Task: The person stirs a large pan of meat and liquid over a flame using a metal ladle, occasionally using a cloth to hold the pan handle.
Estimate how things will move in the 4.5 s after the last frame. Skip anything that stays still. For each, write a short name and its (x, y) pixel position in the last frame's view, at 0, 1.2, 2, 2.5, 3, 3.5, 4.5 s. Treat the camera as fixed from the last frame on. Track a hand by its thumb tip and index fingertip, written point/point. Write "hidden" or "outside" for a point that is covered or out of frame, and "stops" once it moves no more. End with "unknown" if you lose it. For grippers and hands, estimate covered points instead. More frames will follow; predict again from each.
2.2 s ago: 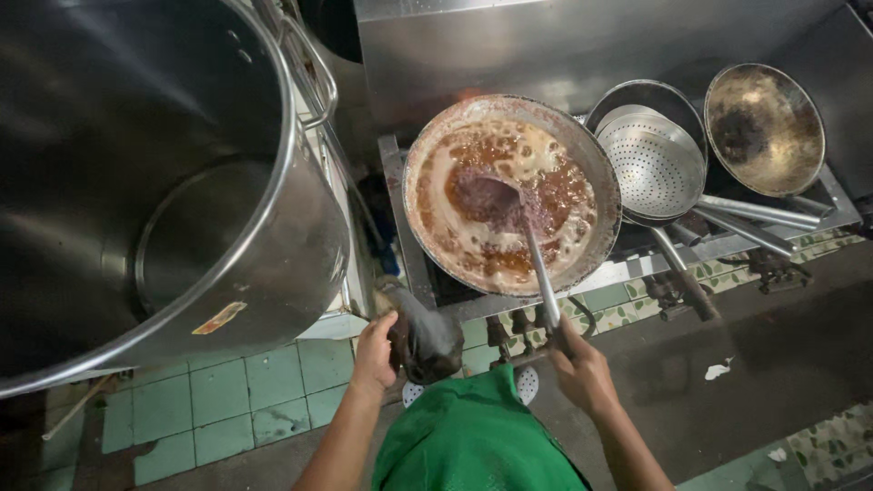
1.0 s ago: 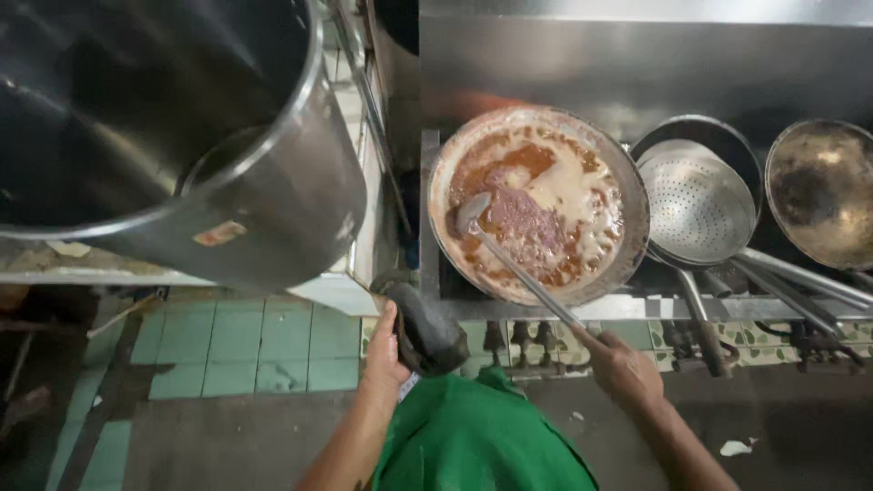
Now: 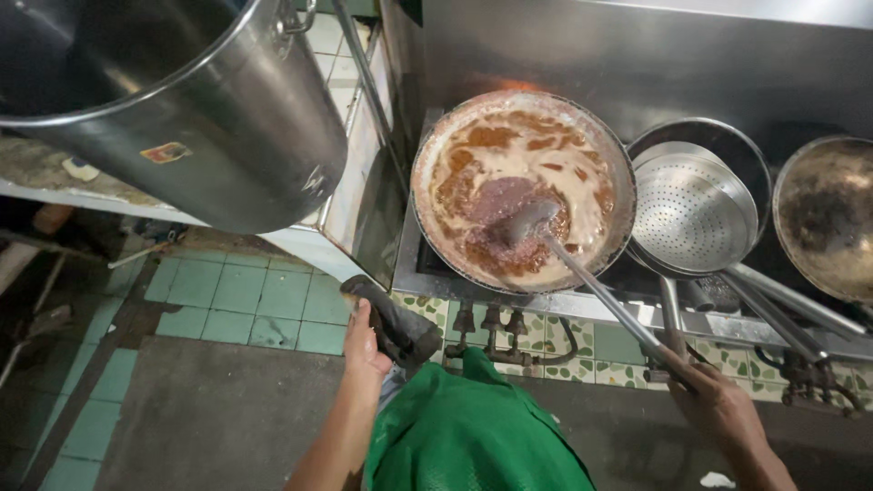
long metal ladle: (597, 291) (548, 310) (542, 252) (549, 198) (531, 218) (552, 271) (539, 251)
dark gray cloth: (397, 325) (418, 295) (437, 263) (432, 253) (430, 249) (432, 251) (429, 257)
left hand: (363, 298)/(371, 290) (400, 260)/(412, 261) (432, 241)/(431, 245) (436, 241)/(432, 246) (441, 241)/(437, 248) (438, 238)/(436, 242) (433, 239)/(431, 243)
right hand: (670, 381)/(667, 354) (563, 401)/(576, 372) (545, 319)/(561, 293) (551, 277)/(563, 252) (539, 286)/(550, 260) (568, 353)/(570, 322) (533, 318)/(547, 294)

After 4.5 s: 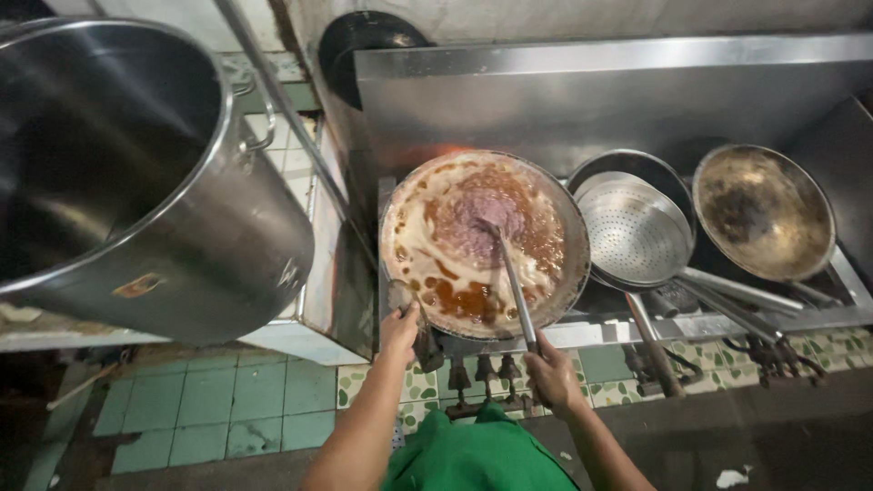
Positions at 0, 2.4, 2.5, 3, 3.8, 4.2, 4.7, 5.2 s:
long metal ladle: (517, 292) hidden (498, 210) (483, 254) (564, 295) (602, 341) (550, 341) (520, 290)
dark gray cloth: (415, 321) (382, 369) (382, 371) (408, 372) (407, 323) (416, 310) stops
left hand: (415, 302)/(413, 306) (380, 366)/(382, 368) (379, 367)/(382, 365) (395, 361)/(397, 355) (397, 305)/(393, 307) (412, 292)/(405, 296) (419, 295)/(418, 299) (414, 296)/(412, 299)

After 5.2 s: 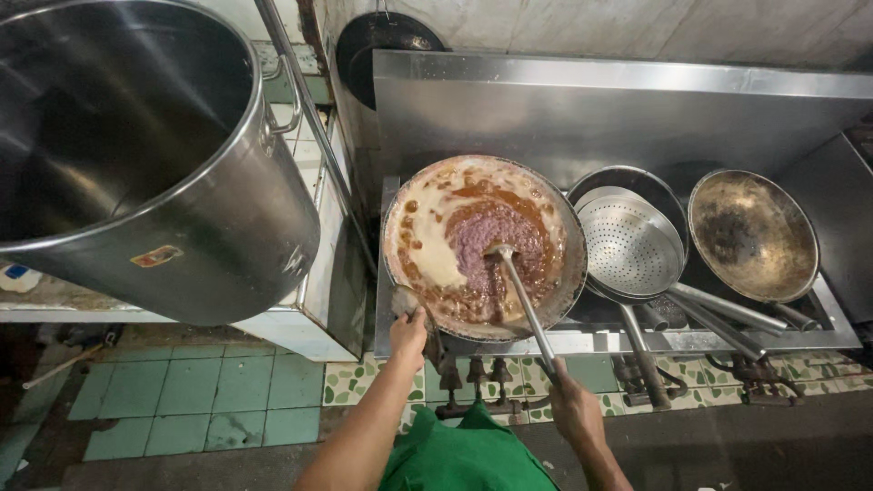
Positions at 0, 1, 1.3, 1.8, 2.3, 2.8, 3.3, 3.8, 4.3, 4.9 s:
long metal ladle: (528, 311) (538, 233) (521, 251) (519, 286) (549, 322) (545, 338) (549, 271) (552, 285) (492, 315) (504, 318)
left hand: (421, 309)/(417, 311) (412, 304)/(416, 307) (413, 306)/(415, 311) (412, 305)/(414, 310) (409, 304)/(413, 305) (406, 305)/(413, 305) stops
right hand: (555, 386)/(557, 360) (551, 292)/(559, 265) (532, 306)/(535, 289) (541, 350)/(543, 321) (587, 409)/(588, 370) (575, 410)/(571, 376) (571, 347)/(574, 318) (557, 349)/(567, 320) (495, 348)/(494, 343) (520, 387)/(522, 355)

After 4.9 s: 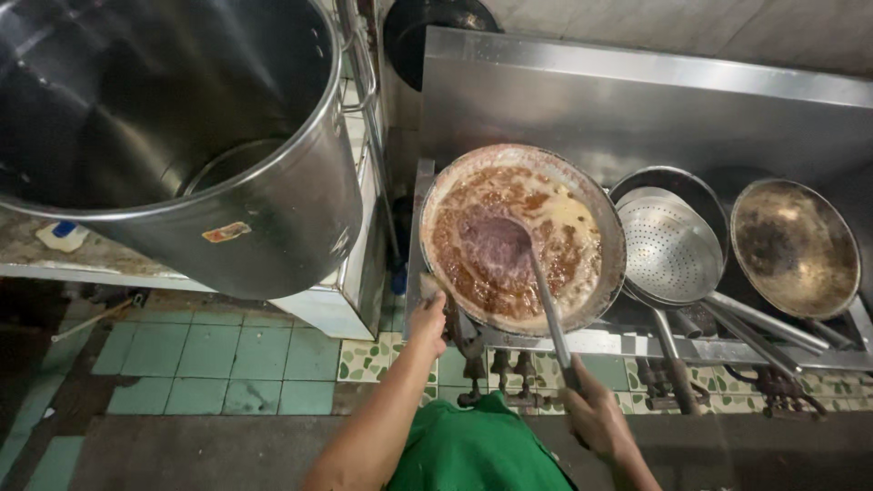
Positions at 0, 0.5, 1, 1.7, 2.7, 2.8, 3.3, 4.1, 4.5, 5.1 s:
long metal ladle: (551, 316) (536, 244) (537, 304) (630, 349) (550, 336) (547, 331) (546, 298) (577, 235) (560, 247) (562, 304)
dark gray cloth: (447, 310) (456, 311) (461, 320) (464, 325) (462, 325) (463, 325) (460, 318) (447, 296) (448, 294) (452, 303)
left hand: (440, 292)/(440, 292) (453, 303)/(442, 310) (459, 305)/(459, 310) (458, 311)/(447, 317) (453, 302)/(457, 303) (452, 303)/(456, 304) (452, 301)/(455, 302) (454, 295)/(444, 298) (457, 296)/(447, 298) (460, 295)/(452, 304)
right hand: (565, 387)/(566, 355) (567, 313)/(563, 280) (581, 364)/(565, 335) (706, 457)/(691, 413) (568, 416)/(575, 385) (565, 406)/(572, 377) (562, 367)/(568, 338) (593, 307)/(603, 275) (573, 303)/(581, 279) (585, 381)/(586, 347)

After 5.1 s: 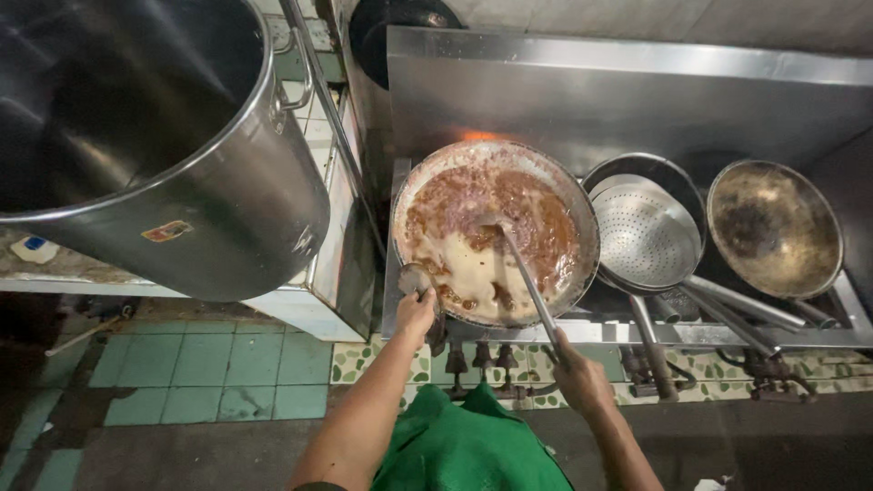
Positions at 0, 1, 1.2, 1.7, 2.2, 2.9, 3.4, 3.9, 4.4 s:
long metal ladle: (532, 291) (590, 374) (563, 353) (519, 299) (479, 260) (482, 269) (491, 261) (501, 295) (569, 322)
dark gray cloth: (426, 296) (407, 268) (407, 269) (405, 273) (406, 269) (401, 268) (401, 267) (403, 266) (411, 273)
left hand: (433, 288)/(427, 297) (411, 265)/(402, 267) (413, 267)/(403, 266) (409, 268)/(395, 266) (410, 267)/(394, 263) (406, 265)/(394, 266) (406, 263)/(386, 263) (408, 268)/(402, 271) (412, 272)/(397, 271)
right hand: (557, 365)/(557, 332) (642, 483)/(628, 427) (592, 446)/(594, 398) (537, 370)/(537, 334) (474, 317)/(489, 286) (498, 340)/(506, 298) (525, 334)/(520, 292) (562, 340)/(539, 325) (639, 377)/(617, 345)

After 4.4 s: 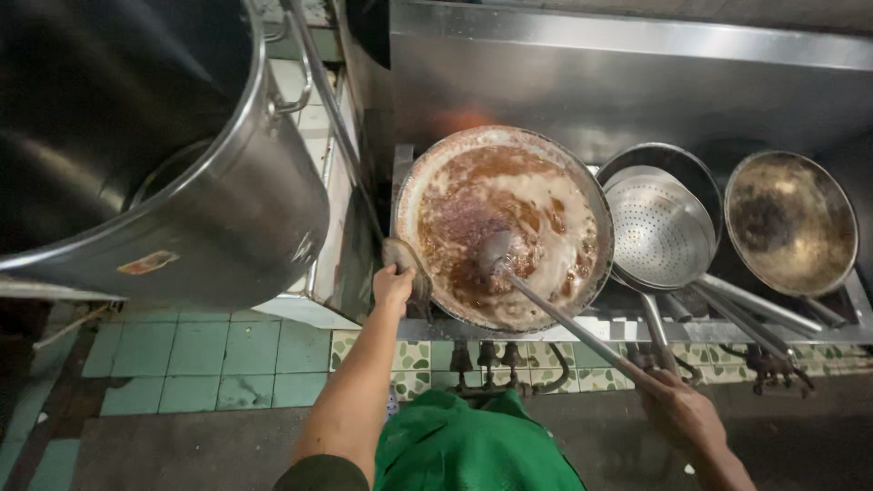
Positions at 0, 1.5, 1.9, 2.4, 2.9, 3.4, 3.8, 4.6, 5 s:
long metal ladle: (576, 329) (527, 321) (524, 286) (554, 235) (572, 267) (506, 313) (498, 311) (591, 291) (553, 222)
dark gray cloth: (411, 269) (412, 277) (416, 288) (419, 292) (417, 294) (419, 293) (418, 295) (436, 313) (438, 320)
left hand: (412, 268)/(395, 266) (412, 274)/(407, 284) (417, 284)/(414, 287) (422, 294)/(414, 291) (421, 293)/(411, 290) (421, 290)/(410, 288) (419, 296)/(415, 297) (439, 314)/(423, 313) (438, 321)/(435, 331)
right hand: (647, 388)/(625, 355) (533, 397)/(548, 369) (525, 356)/(541, 331) (558, 302)/(569, 277) (582, 335)/(587, 313) (511, 341)/(506, 351) (518, 355)/(515, 367) (623, 386)/(631, 342) (576, 286)/(577, 253)

